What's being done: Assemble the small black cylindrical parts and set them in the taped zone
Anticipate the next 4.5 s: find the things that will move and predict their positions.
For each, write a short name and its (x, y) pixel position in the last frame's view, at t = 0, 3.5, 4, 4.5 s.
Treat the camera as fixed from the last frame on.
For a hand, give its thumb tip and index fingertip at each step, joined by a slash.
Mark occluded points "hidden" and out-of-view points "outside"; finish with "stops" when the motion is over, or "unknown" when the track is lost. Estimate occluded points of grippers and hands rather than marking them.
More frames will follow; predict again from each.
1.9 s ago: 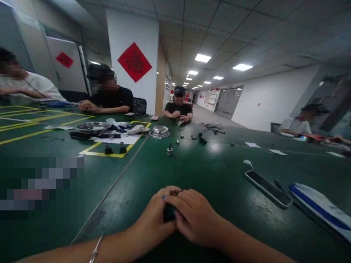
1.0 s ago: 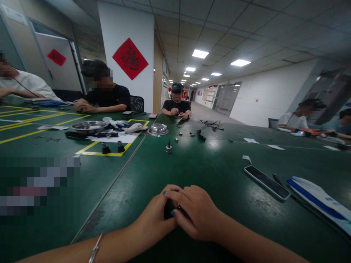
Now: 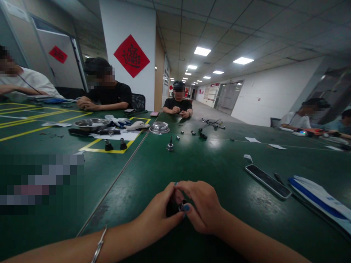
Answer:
small black cylindrical part: (179, 207) (111, 145) stops
small black cylindrical part: (123, 145) hidden (181, 204) (178, 201)
left hand: (184, 212)/(185, 198) (178, 219)/(182, 205) (177, 216)/(191, 207) (180, 213)/(190, 200)
right hand: (185, 206)/(176, 190) (179, 219)/(167, 206) (176, 211)/(172, 199) (176, 205)/(170, 193)

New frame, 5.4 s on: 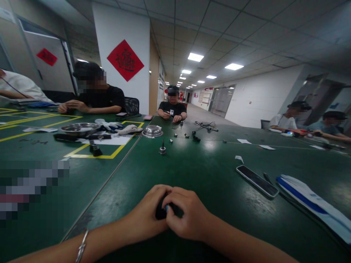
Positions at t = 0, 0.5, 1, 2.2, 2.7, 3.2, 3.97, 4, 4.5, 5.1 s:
small black cylindrical part: (162, 210) (161, 206) (161, 205) (161, 204) (163, 204) (163, 206) (163, 205) (163, 205) (164, 204) (147, 182)
left hand: (168, 217)/(175, 199) (172, 214)/(177, 188) (171, 214)/(176, 185) (168, 212)/(176, 187) (168, 212)/(178, 189) (170, 212)/(178, 189) (171, 211)/(177, 189) (171, 211)/(177, 189) (169, 212)/(177, 186) (154, 188)/(158, 170)
right hand: (170, 212)/(164, 212) (170, 211)/(163, 210) (168, 209)/(164, 207) (164, 206)/(165, 206) (165, 204)/(165, 206) (169, 208)/(162, 202) (168, 207)/(166, 203) (168, 206)/(166, 202) (165, 205)/(168, 200) (170, 200)/(166, 194)

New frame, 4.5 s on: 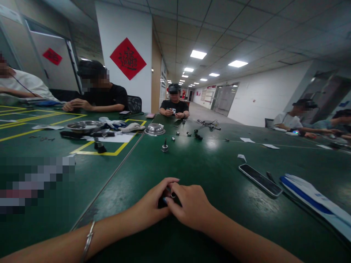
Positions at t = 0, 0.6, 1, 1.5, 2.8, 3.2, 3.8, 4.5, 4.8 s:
small black cylindrical part: (166, 199) (151, 177) (126, 143) hidden (109, 141) stops
small black cylindrical part: (97, 144) (97, 144) (97, 144) hidden (128, 150) (133, 151) (143, 153) (170, 187) (173, 196)
left hand: (171, 208)/(179, 182) (157, 184)/(160, 167) (129, 146)/(125, 139) (115, 138)/(110, 134) (126, 149)/(126, 151) unknown
right hand: (168, 201)/(171, 196) (173, 196)/(168, 190) (170, 201)/(165, 191) (166, 212)/(162, 199) (164, 223)/(160, 213) (164, 226)/(160, 217) (167, 222)/(159, 213) (169, 202)/(167, 195) (169, 204)/(168, 198)

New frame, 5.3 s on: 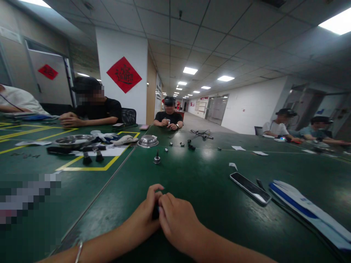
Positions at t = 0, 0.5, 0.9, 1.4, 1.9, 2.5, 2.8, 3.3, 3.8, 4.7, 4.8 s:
left hand: (164, 217)/(166, 190) (162, 227)/(171, 193) (164, 227)/(174, 197) (164, 214)/(168, 189) (165, 215)/(166, 186) (165, 214)/(167, 188) (165, 216)/(168, 190) (165, 216)/(169, 195) (165, 216)/(168, 191) (166, 215)/(169, 196) (166, 216)/(170, 196)
right hand: (162, 210)/(158, 208) (162, 223)/(155, 219) (162, 219)/(157, 215) (163, 213)/(159, 210) (162, 213)/(158, 209) (162, 211)/(157, 208) (161, 210)/(157, 207) (162, 212)/(156, 208) (161, 212)/(157, 208) (163, 211)/(158, 205) (163, 210)/(158, 205)

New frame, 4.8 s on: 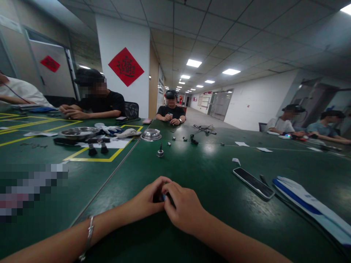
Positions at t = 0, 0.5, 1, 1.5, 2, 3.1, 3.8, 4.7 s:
left hand: (170, 206)/(174, 188) (170, 205)/(173, 190) (170, 206)/(174, 189) (170, 206)/(175, 192) (169, 205)/(174, 191) (170, 206)/(173, 196) (170, 206)/(174, 196) (170, 206)/(174, 186)

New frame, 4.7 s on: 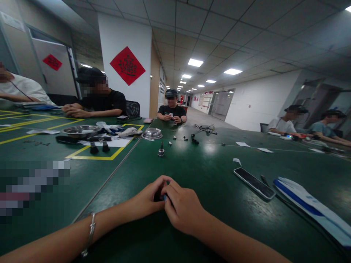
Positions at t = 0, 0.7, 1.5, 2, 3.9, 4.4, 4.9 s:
small black cylindrical part: (160, 195) (161, 194) (157, 200) (103, 152) (100, 150) stops
left hand: (170, 205)/(175, 185) (172, 203)/(173, 192) (155, 200)/(160, 196) (107, 150)/(101, 148) unknown
right hand: (167, 201)/(163, 197) (169, 196)/(165, 186) (169, 197)/(167, 180) (166, 200)/(161, 185) (163, 206)/(156, 197) (164, 208)/(155, 199) (162, 213)/(153, 205)

